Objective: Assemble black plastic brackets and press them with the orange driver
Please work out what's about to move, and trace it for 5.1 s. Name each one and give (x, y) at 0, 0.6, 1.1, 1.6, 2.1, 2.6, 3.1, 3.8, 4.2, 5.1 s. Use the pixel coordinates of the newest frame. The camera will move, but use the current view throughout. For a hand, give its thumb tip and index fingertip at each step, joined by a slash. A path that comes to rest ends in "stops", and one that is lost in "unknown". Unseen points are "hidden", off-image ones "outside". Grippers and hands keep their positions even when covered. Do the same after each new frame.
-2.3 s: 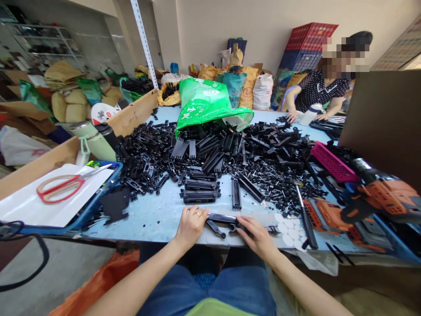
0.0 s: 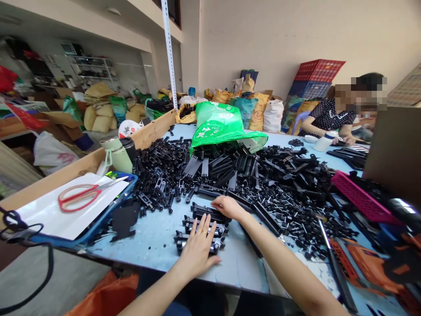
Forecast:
black hinged bracket assembly: (209, 212) (204, 203) (202, 193) (204, 193) (203, 193) (204, 191) (209, 191) stops
black toothed bracket plate: hidden hidden hidden hidden hidden hidden hidden (227, 238) (225, 245) (219, 234)
short black link arm: hidden hidden hidden hidden hidden hidden hidden (214, 231) (206, 243) (213, 230)
left hand: (220, 257)/(217, 221) (225, 258)/(217, 217) (221, 231)/(214, 201) unknown
right hand: (213, 203)/(212, 202) (208, 204)/(210, 199) (205, 191)/(206, 188) (207, 192)/(206, 187) (207, 192)/(206, 187) (208, 191)/(207, 186) (224, 180)/(223, 179) (231, 244)/(233, 229) (231, 257)/(227, 239) (219, 249)/(219, 223)

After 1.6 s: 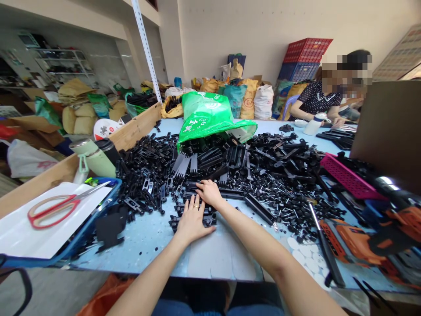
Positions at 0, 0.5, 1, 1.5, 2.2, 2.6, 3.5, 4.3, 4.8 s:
black toothed bracket plate: hidden hidden hidden hidden (218, 238) (219, 246) (206, 246) (219, 256) (193, 242)
short black link arm: hidden hidden hidden hidden (205, 231) (198, 244) (200, 233) hidden hidden
black plastic channel piece: hidden hidden hidden (245, 229) (245, 229) (245, 229) (245, 229) (253, 206) (257, 210)
right hand: (197, 189)/(196, 185) (197, 190)/(196, 185) (198, 189)/(197, 183) (214, 175)/(213, 174) (221, 243)/(224, 227) (224, 254)/(220, 236) (209, 251)/(207, 223) (255, 214)/(253, 201) (246, 165)/(249, 160)

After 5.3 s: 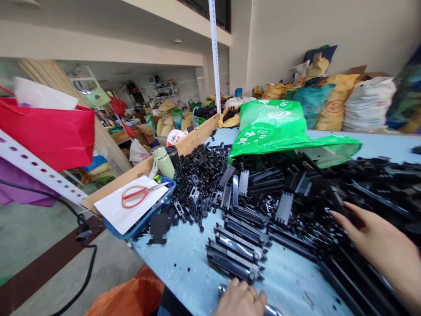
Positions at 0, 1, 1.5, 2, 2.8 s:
black toothed bracket plate: (230, 294) outside outside outside outside
long black bracket arm: (337, 204) outside outside outside outside
left hand: (259, 301)/(262, 293) outside outside (309, 301)/(312, 279) (251, 275)/(245, 260)
right hand: (335, 218)/(339, 202) outside outside outside (400, 257)/(397, 252)

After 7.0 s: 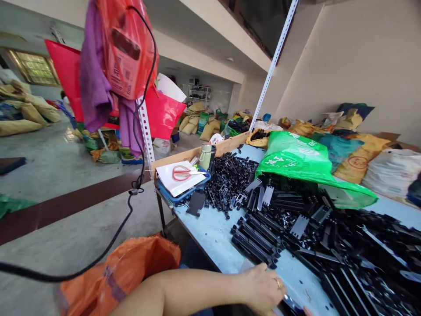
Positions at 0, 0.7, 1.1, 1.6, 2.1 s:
black toothed bracket plate: (289, 305) (272, 299) (262, 295) (268, 294) outside
left hand: outside/(281, 291) outside (263, 270)/(249, 274) (267, 274)/(252, 278) outside/(290, 311)

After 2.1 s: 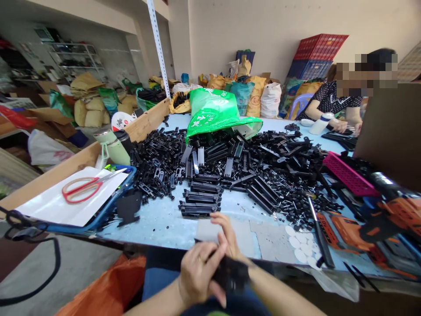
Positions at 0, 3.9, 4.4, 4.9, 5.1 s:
orange cordless driver: (399, 213) hidden (187, 156) (177, 156) (174, 156)

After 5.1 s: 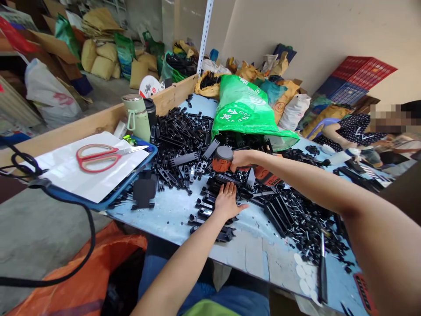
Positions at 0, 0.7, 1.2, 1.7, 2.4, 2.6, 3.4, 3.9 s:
orange cordless driver: (227, 161) (219, 181) (214, 195) (208, 217) (258, 172) (255, 172) (252, 186) (253, 200)
left hand: (248, 205)/(236, 185) (244, 225)/(231, 202) (243, 233)/(231, 206) (244, 233)/(232, 208) (232, 197)/(231, 184) (229, 195)/(230, 183) (231, 198)/(231, 186) (235, 231)/(228, 206)
right hand: (234, 173)/(232, 169) (230, 192)/(229, 188) (226, 209)/(229, 205) (223, 230)/(226, 223) (260, 189)/(260, 185) (262, 188)/(262, 184) (261, 203)/(257, 199) (263, 219)/(259, 214)

